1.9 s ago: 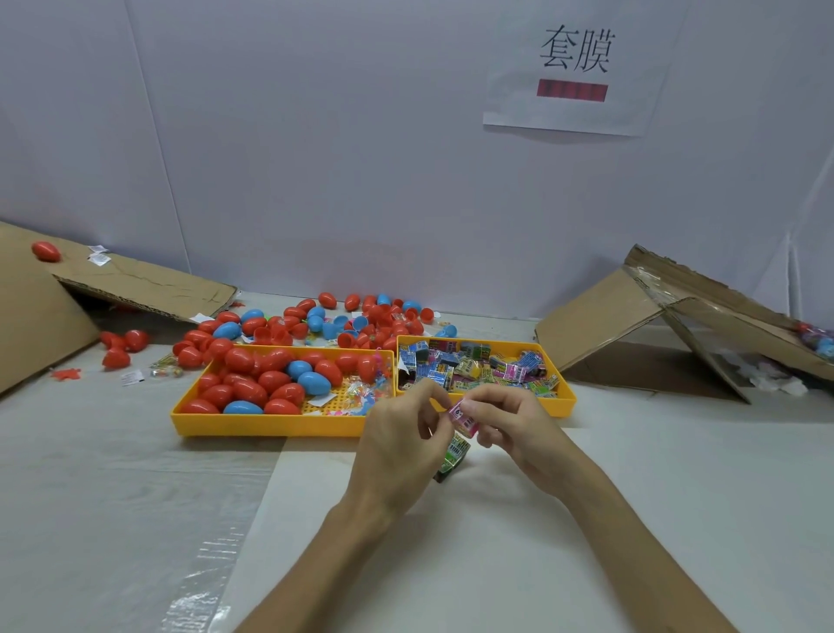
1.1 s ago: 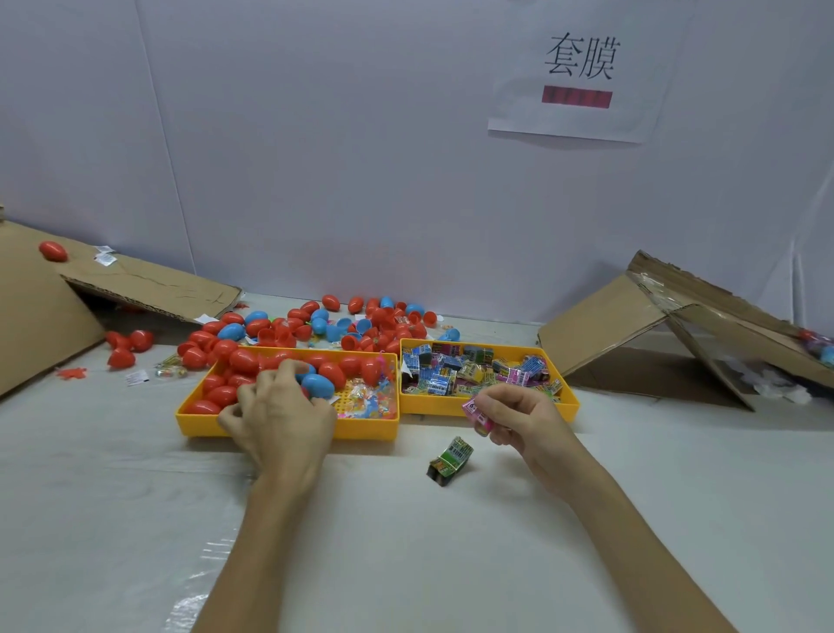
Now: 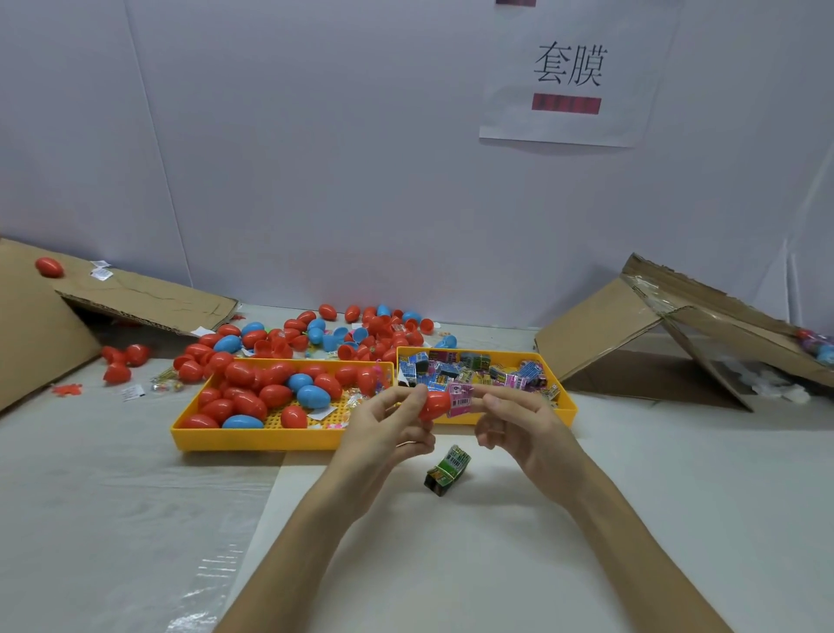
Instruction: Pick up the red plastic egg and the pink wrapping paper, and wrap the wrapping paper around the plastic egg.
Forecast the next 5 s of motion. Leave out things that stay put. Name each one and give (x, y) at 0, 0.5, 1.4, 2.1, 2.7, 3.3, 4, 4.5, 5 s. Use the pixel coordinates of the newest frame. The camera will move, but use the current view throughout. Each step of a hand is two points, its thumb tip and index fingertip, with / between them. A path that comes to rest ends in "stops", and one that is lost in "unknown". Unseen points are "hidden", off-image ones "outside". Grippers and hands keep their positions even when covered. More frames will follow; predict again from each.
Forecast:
pink wrapping sleeve: (459, 398) (458, 412) (461, 408) (460, 412) (458, 411) (461, 415) (447, 392) (444, 386) (442, 385)
left hand: (428, 386)/(435, 397) (438, 395)/(449, 400) (451, 410)/(454, 391) (452, 412)/(454, 392) (452, 413)/(453, 394) (455, 414)/(456, 403) (439, 399)/(441, 393) (444, 397)/(434, 390) (434, 391)/(434, 398)
right hand: (480, 399)/(459, 386) (464, 414)/(458, 400) (460, 413)/(464, 403) (463, 410)/(462, 403) (464, 412)/(463, 404) (456, 417)/(458, 405) (439, 421)/(453, 406) (445, 414)/(454, 399) (448, 412)/(453, 400)

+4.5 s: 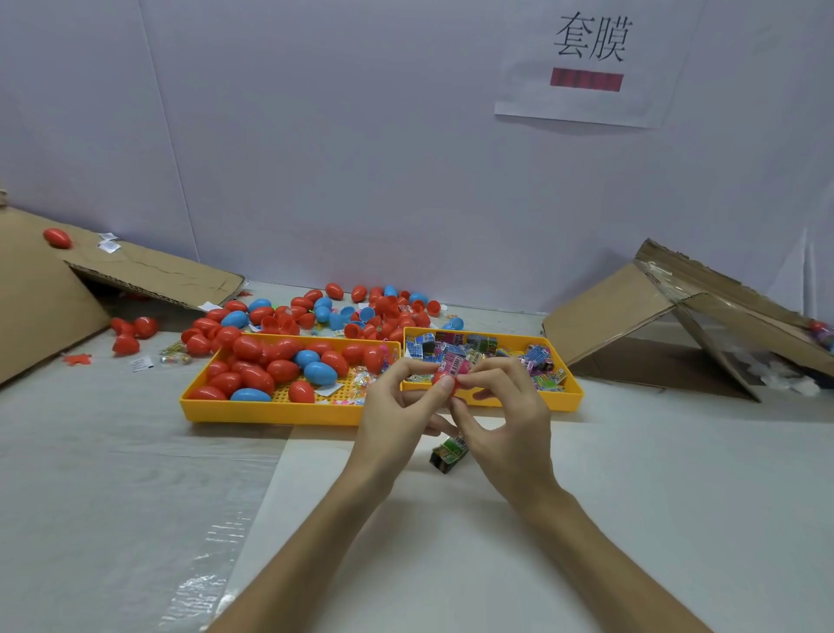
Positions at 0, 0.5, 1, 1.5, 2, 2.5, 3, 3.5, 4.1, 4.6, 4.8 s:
left hand: (452, 376)/(442, 369) (443, 370)/(442, 376) (441, 370)/(445, 374) (445, 371)/(453, 375) (446, 367)/(455, 379) (446, 363)/(468, 375) (443, 363)/(457, 372) (446, 366)/(466, 380) stops
right hand: (452, 393)/(462, 379) (456, 391)/(461, 379) (455, 392)/(461, 368) (462, 388)/(464, 366) (460, 391)/(464, 366) (456, 389)/(467, 357) (453, 396)/(464, 371) stops

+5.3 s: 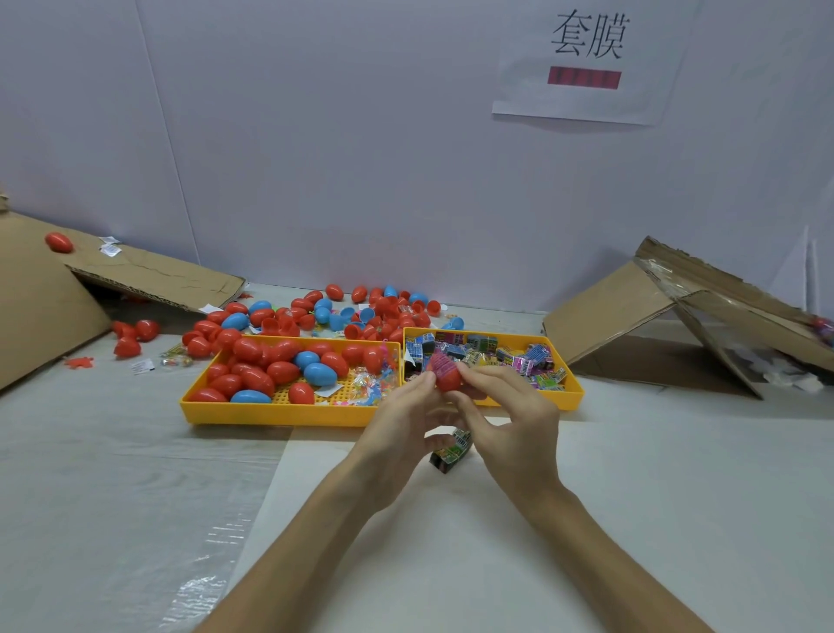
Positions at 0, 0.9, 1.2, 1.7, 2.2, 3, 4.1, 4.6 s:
red plastic egg: (446, 375) (440, 377) (446, 380) (454, 387) (453, 387) (457, 389) (428, 371) (437, 380)
pink wrapping sleeve: (440, 365) (437, 365) (446, 371) (453, 375) (453, 376) (459, 379) (427, 358) (440, 370)
left hand: (441, 366)/(480, 387) (436, 364)/(472, 385) (439, 366)/(465, 392) (450, 370)/(469, 403) (448, 371)/(470, 407) (472, 400)/(477, 370) (444, 376)/(452, 348) (453, 388)/(457, 356)
right hand: (457, 392)/(462, 363) (458, 384)/(458, 367) (465, 384)/(463, 370) (471, 387)/(471, 389) (471, 390)/(471, 387) (469, 393)/(472, 395) (454, 385)/(454, 380) (461, 383)/(459, 374)

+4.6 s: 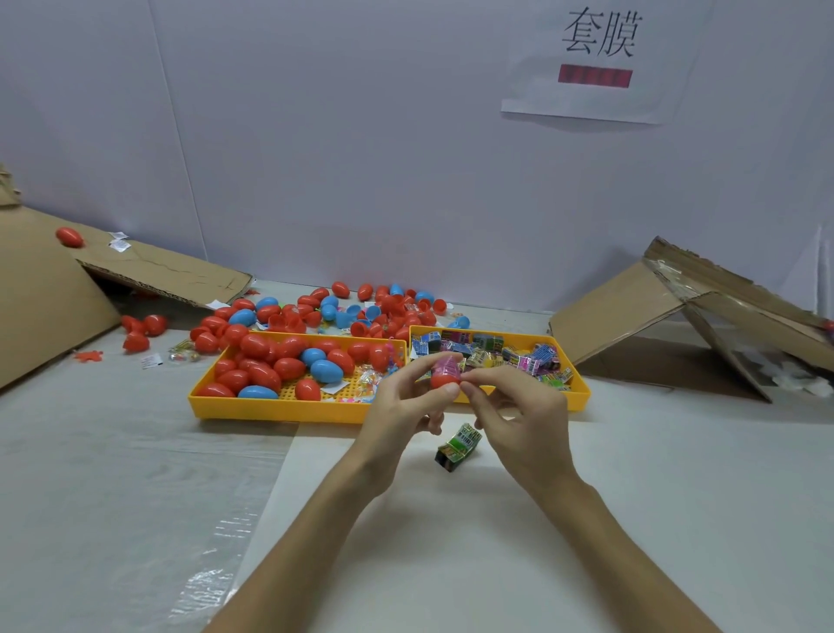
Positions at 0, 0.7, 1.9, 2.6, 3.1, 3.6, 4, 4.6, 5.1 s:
pink wrapping sleeve: (447, 368) (458, 375) (462, 382) (467, 383) (452, 394) (443, 384) (446, 386) (439, 399) (443, 393)
left hand: (460, 387)/(464, 354) (465, 392)/(478, 361) (444, 369)/(458, 373) (448, 373)/(464, 372) (434, 361)/(452, 382) (424, 354)/(448, 396) (427, 354)/(452, 394) (431, 356)/(457, 380) (433, 355)/(449, 373)
right hand: (468, 381)/(466, 373) (475, 389)/(477, 393) (465, 376)/(463, 368) (473, 385)/(471, 383) (457, 393)/(453, 367) (445, 398)/(449, 361) (450, 402)/(454, 367) (449, 397)/(454, 383) (454, 383)/(456, 376)

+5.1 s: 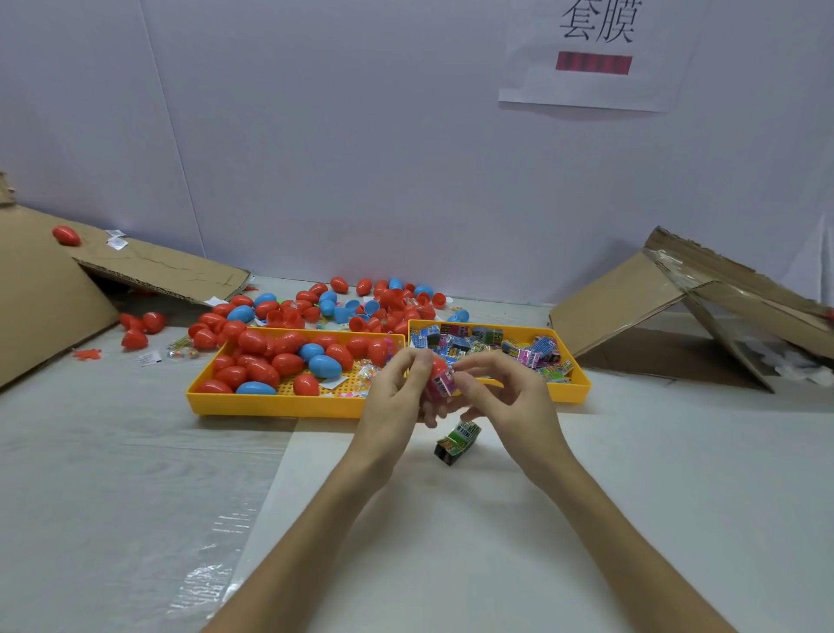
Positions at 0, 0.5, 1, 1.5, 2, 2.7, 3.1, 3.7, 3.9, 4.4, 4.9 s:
red plastic egg: (438, 375) (445, 377) (448, 411) (460, 389) (466, 381) (464, 367) (463, 367) (455, 363) (456, 363) (462, 365) (457, 373)
pink wrapping sleeve: (440, 386) (451, 387) (443, 419) (455, 399) (466, 397) (454, 373) (458, 372) (447, 371) (448, 370) (455, 377) (445, 372)
left hand: (431, 349)/(447, 366) (438, 352)/(449, 384) (458, 362)/(474, 396) (461, 365)/(462, 372) (462, 369)/(471, 362) (446, 358)/(462, 362) (449, 360)/(459, 375) (439, 357)/(468, 348) (439, 347)/(468, 352) (454, 368)/(470, 348) (436, 365)/(435, 371)
right hand: (452, 377)/(453, 369) (459, 376)/(454, 357) (449, 400)/(443, 384) (458, 384)/(466, 377) (472, 371)/(468, 368) (464, 377)/(466, 349) (477, 369)/(466, 349) (470, 368)/(474, 347) (464, 373)/(467, 343) (465, 372)/(471, 347) (456, 384)/(461, 357)

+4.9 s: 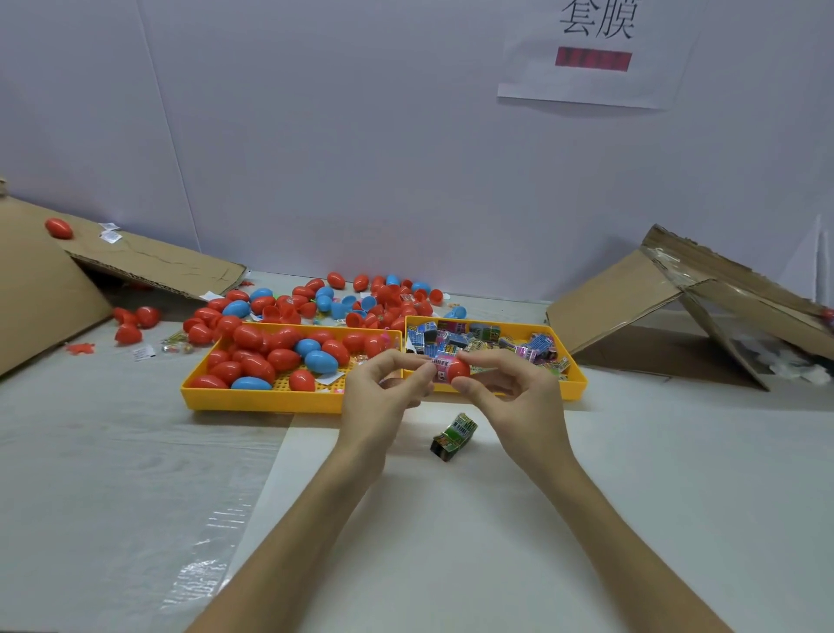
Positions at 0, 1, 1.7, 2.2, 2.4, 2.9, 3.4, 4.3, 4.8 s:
pink wrapping sleeve: (442, 368) (462, 373) (463, 366) (486, 351) (475, 359) (466, 363) (464, 366) (458, 364) (443, 351)
left hand: (433, 361)/(432, 367) (452, 369)/(457, 335) (451, 376)/(447, 359) (449, 367)/(448, 348) (449, 367)/(447, 346) (446, 366)/(445, 346) (450, 367)/(445, 348) (449, 367)/(450, 350) (440, 367)/(455, 357)
right hand: (453, 380)/(458, 353) (483, 351)/(469, 351) (470, 363)/(468, 372) (494, 345)/(495, 355) (484, 354)/(473, 360) (476, 366)/(471, 368) (475, 368)/(469, 369) (464, 377)/(482, 331) (441, 384)/(462, 351)

